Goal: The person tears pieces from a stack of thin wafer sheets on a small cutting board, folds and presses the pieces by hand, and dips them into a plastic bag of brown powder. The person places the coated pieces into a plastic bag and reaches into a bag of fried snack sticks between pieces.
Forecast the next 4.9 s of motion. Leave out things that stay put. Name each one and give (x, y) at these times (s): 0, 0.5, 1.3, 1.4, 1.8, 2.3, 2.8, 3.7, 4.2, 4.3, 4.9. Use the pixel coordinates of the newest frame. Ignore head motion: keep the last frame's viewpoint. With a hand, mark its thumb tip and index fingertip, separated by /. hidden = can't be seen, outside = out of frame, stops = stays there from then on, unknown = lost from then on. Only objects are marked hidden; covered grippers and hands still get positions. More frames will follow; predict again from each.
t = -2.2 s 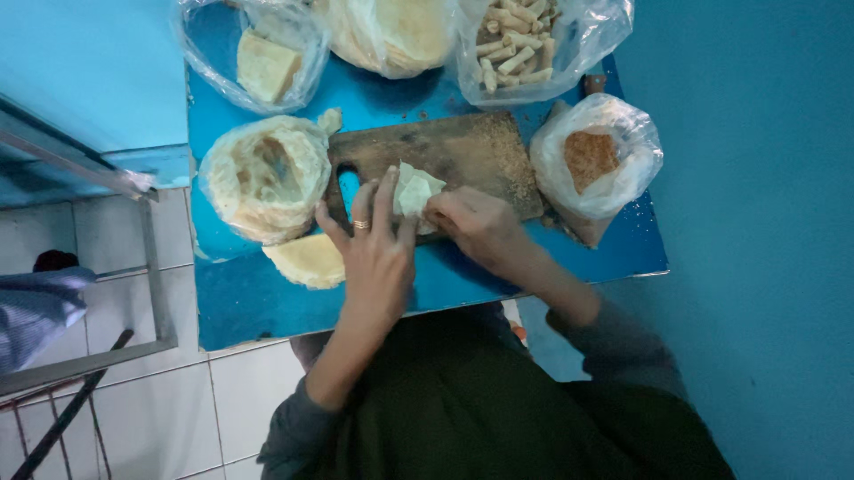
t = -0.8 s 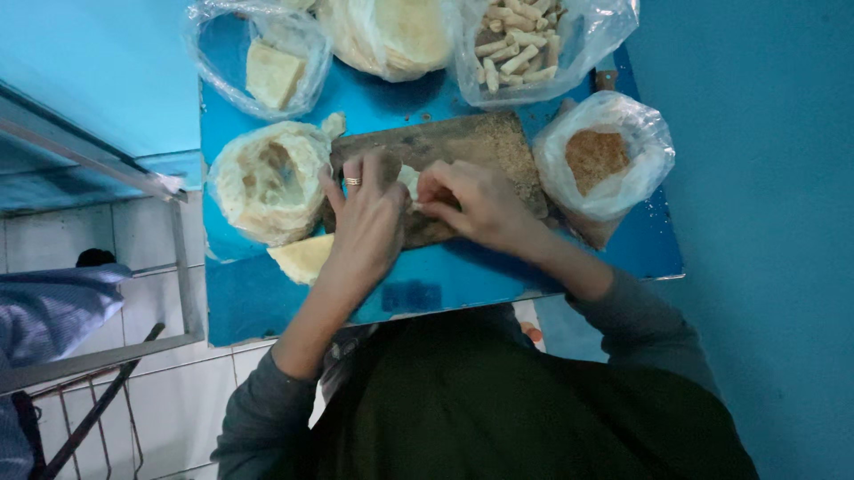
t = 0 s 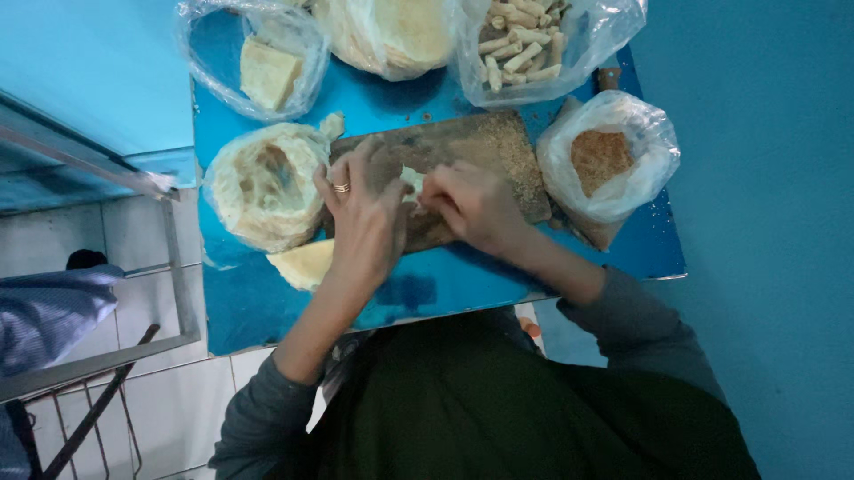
thin wafer piece: (412, 183) (405, 181) (419, 174) (419, 170) outside (519, 20) hidden hidden hidden hidden hidden
thin wafer piece: hidden hidden (420, 189) (420, 189) (420, 189) (420, 189) (420, 189) (420, 189) (403, 184) (408, 183) (416, 186)
left hand: (406, 209)/(403, 189) (402, 206)/(395, 171) (402, 201)/(389, 168) (401, 201)/(388, 165) (398, 204)/(390, 176) (389, 198)/(385, 178) (388, 195)/(372, 185) (395, 208)/(372, 201) (392, 207)/(378, 197) (391, 204)/(381, 199) (391, 202)/(397, 180)
right hand: (428, 201)/(431, 191) (424, 192)/(423, 184) (417, 159)/(422, 124) (412, 177)/(412, 147) (539, 5)/outside (525, 17)/outside (608, 75)/(609, 58) (597, 144)/(617, 129) (405, 196)/(408, 186) (422, 207)/(409, 193) (430, 181)/(431, 151)

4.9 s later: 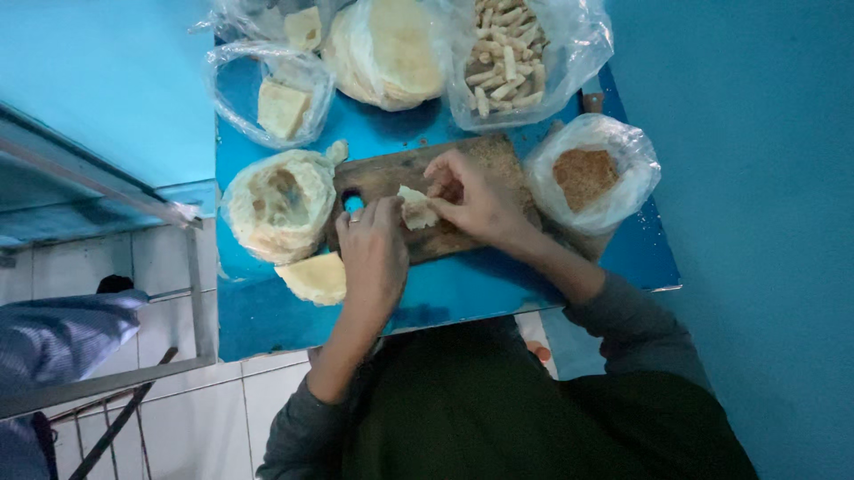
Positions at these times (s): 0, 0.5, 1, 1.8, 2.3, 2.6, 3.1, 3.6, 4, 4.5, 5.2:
stack of cut wafer sheets: (314, 279) (314, 279) (314, 279) (314, 279) (314, 279) (314, 279) (314, 279) (314, 279) (314, 279) (328, 283) (481, 170)
thin wafer piece: (416, 208) (412, 207) (412, 205) (403, 199) (402, 197) (402, 196) (403, 193) (400, 193) (395, 190) (527, 43) hidden
left hand: (394, 223)/(399, 203) (400, 221)/(398, 204) (401, 226)/(396, 204) (394, 222)/(390, 211) (394, 203)/(390, 189) (397, 213)/(397, 199) (395, 203)/(394, 191) (270, 256)/(247, 230) (291, 287)/(275, 283) (316, 290)/(298, 294) (307, 313)/(277, 288)
right hand: (431, 204)/(431, 176) (424, 206)/(425, 188) (430, 224)/(422, 206) (416, 215)/(414, 201) (409, 204)/(412, 186) (414, 201)/(413, 184) (413, 198)/(410, 164) (400, 176)/(397, 159) (408, 191)/(389, 172) (527, 57)/(547, 18) (478, 174)/(479, 133)

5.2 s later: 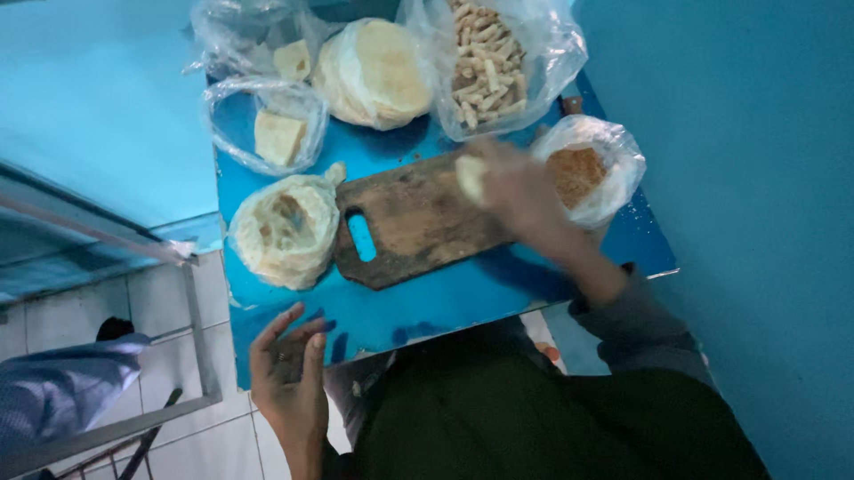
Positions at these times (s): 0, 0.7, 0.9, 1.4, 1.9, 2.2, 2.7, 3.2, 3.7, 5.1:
stack of cut wafer sheets: (474, 179) (423, 172) (440, 208) (466, 234) (385, 274) (394, 281) (335, 304) (319, 305) stops
thin wafer piece: hidden hidden hidden hidden hidden (402, 262) (427, 244) (391, 263) (415, 256) (410, 231)
thin wafer piece: hidden hidden hidden hidden hidden hidden hidden hidden (390, 270) (415, 251)
left hand: (318, 335)/(287, 313) (338, 322)/(327, 301) (348, 305)/(341, 280) (355, 304)/(346, 281) (364, 285)/(379, 274) (372, 284)/(390, 271) (337, 303)/(295, 268) (395, 278)/(387, 270) (386, 275)/(384, 279) (393, 244)/(383, 233)
right hand: (470, 183)/(467, 145) (432, 196)/(421, 161) (441, 219)/(437, 175) (469, 243)/(468, 201) (405, 276)/(398, 241) (416, 263)/(414, 236) (443, 243)/(450, 216) (410, 271)/(418, 244) (431, 251)/(435, 219) (420, 236)/(420, 194)

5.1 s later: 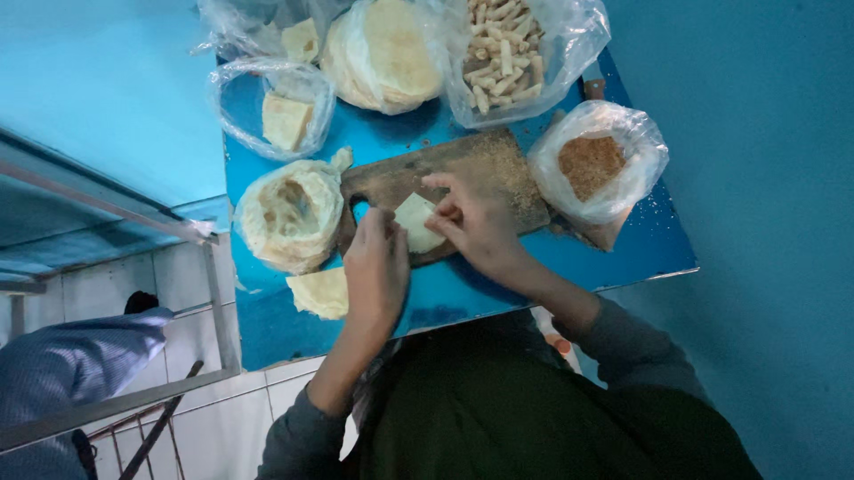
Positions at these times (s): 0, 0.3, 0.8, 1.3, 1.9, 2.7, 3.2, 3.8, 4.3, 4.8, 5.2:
thin wafer piece: (418, 217) (415, 217) (394, 220) (404, 216) (417, 212) (410, 213) (417, 213) (416, 221) (416, 221) (416, 215) (418, 222)
left hand: (400, 230)/(390, 220) (402, 237)/(404, 225) (430, 250)/(420, 232) (438, 253)/(429, 228) (430, 250)/(422, 222) (420, 254)/(413, 226) (410, 252)/(409, 224) (360, 260)/(350, 247) (388, 247)/(375, 241) (394, 248)/(386, 244) (400, 252)/(396, 248)
right hand: (428, 223)/(429, 180) (427, 220)/(424, 176) (391, 186)/(339, 173) (329, 214)/(327, 207) (441, 193)/(411, 193) (457, 231)/(437, 209) (527, 151)/(509, 124) (582, 182)/(570, 151) (568, 178)/(582, 149) (427, 261)/(408, 243) (460, 232)/(456, 193)

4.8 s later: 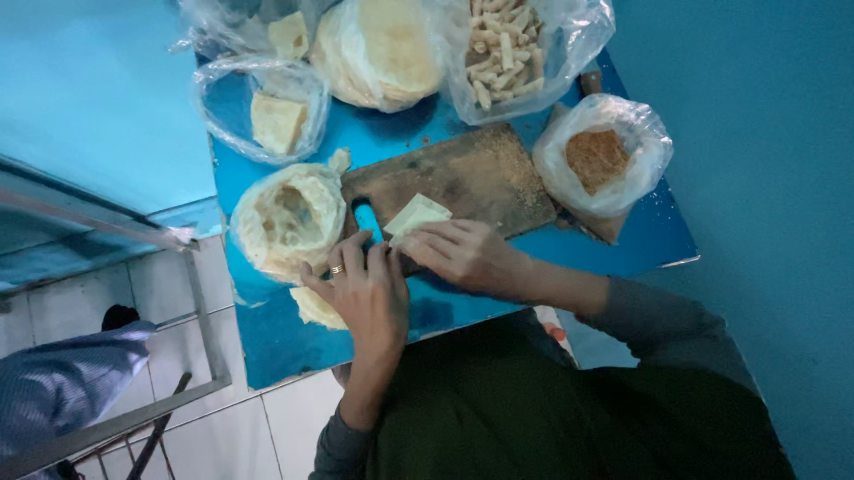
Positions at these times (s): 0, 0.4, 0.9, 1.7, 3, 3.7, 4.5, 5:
thin wafer piece: (418, 216) (420, 223) (417, 222) (415, 219) (411, 213) (412, 209) (410, 205) (413, 199)
left hand: (393, 250)/(385, 247) (400, 254)/(396, 250) (406, 245)/(408, 235) (411, 243)/(408, 237) (405, 239)/(404, 231) (405, 227)/(407, 218) (405, 230)/(403, 212) (404, 231)/(388, 199)
right hand: (428, 262)/(409, 245) (460, 231)/(455, 191) (447, 229)/(444, 191) (431, 233)/(431, 209) (435, 242)/(430, 222) (422, 225)/(425, 212) (420, 213)/(421, 206) (413, 180)/(415, 150)

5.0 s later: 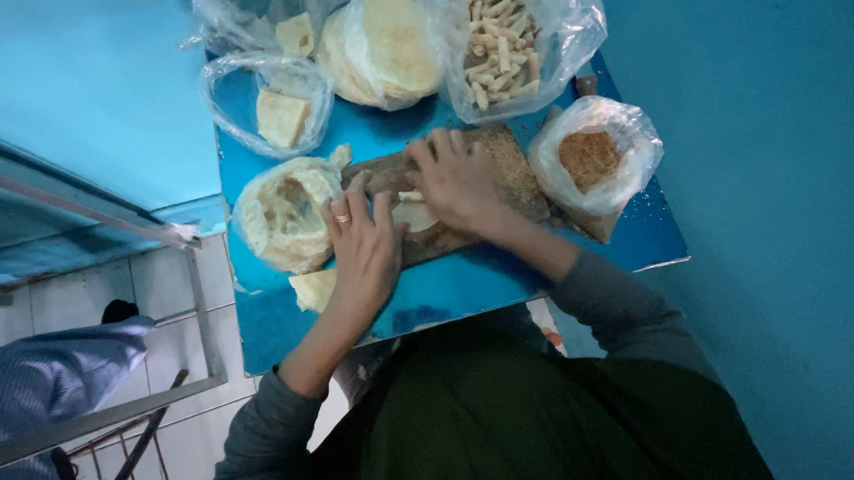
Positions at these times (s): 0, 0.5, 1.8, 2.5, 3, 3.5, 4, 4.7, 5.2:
thin wafer piece: (412, 196) (454, 109) hidden hidden hidden hidden hidden hidden hidden
left hand: (403, 228)/(388, 196) (395, 222)/(383, 206) (393, 249)/(389, 233) (401, 251)/(398, 233) (408, 242)/(404, 223) (413, 252)/(408, 241) (397, 264)/(404, 238) (399, 252)/(400, 237) (400, 233)/(399, 225)
right hand: (413, 179)/(415, 150) (464, 117)/(465, 82) (505, 194)/(518, 176) (457, 229)/(452, 198) (436, 241)/(436, 210) (431, 240)/(432, 221) (430, 241)/(428, 228) (434, 257)/(428, 232) (418, 232)/(417, 219)

